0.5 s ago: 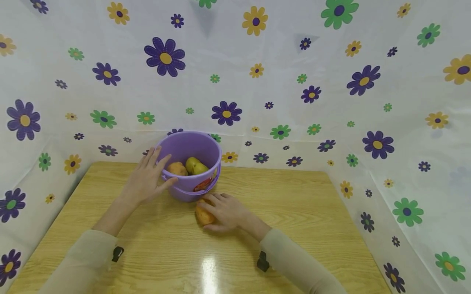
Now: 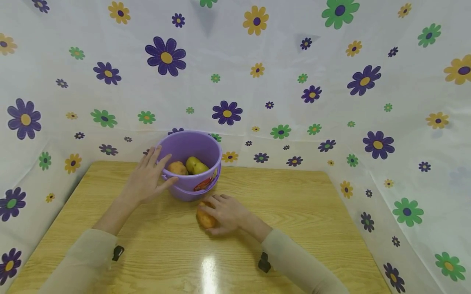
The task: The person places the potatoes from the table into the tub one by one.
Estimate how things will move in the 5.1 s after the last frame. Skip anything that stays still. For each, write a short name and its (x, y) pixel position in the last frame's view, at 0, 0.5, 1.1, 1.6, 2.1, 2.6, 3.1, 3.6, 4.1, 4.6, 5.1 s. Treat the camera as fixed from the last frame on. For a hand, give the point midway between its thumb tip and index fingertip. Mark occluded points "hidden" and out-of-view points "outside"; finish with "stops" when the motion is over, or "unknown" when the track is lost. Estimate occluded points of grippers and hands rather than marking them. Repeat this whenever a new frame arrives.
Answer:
orange-brown potato: (208, 216) (209, 217) (211, 218) (211, 214) (211, 208) (209, 200) (207, 189) (204, 178) (201, 169) (198, 162) (196, 158)
right hand: (205, 217) (207, 219) (208, 220) (209, 215) (209, 212) (207, 204) (205, 194) (200, 183) (198, 174) (196, 166) (193, 162)

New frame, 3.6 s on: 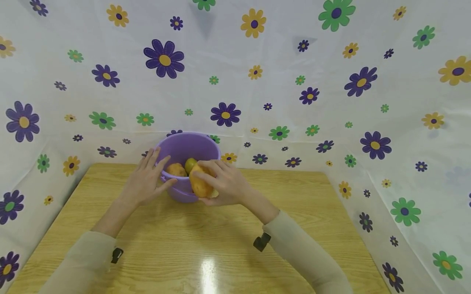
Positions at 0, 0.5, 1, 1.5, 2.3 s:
orange-brown potato: (202, 180) (199, 170) (197, 163) (195, 160) (192, 158)
right hand: (199, 184) (197, 176) (194, 167) (192, 163) (189, 162)

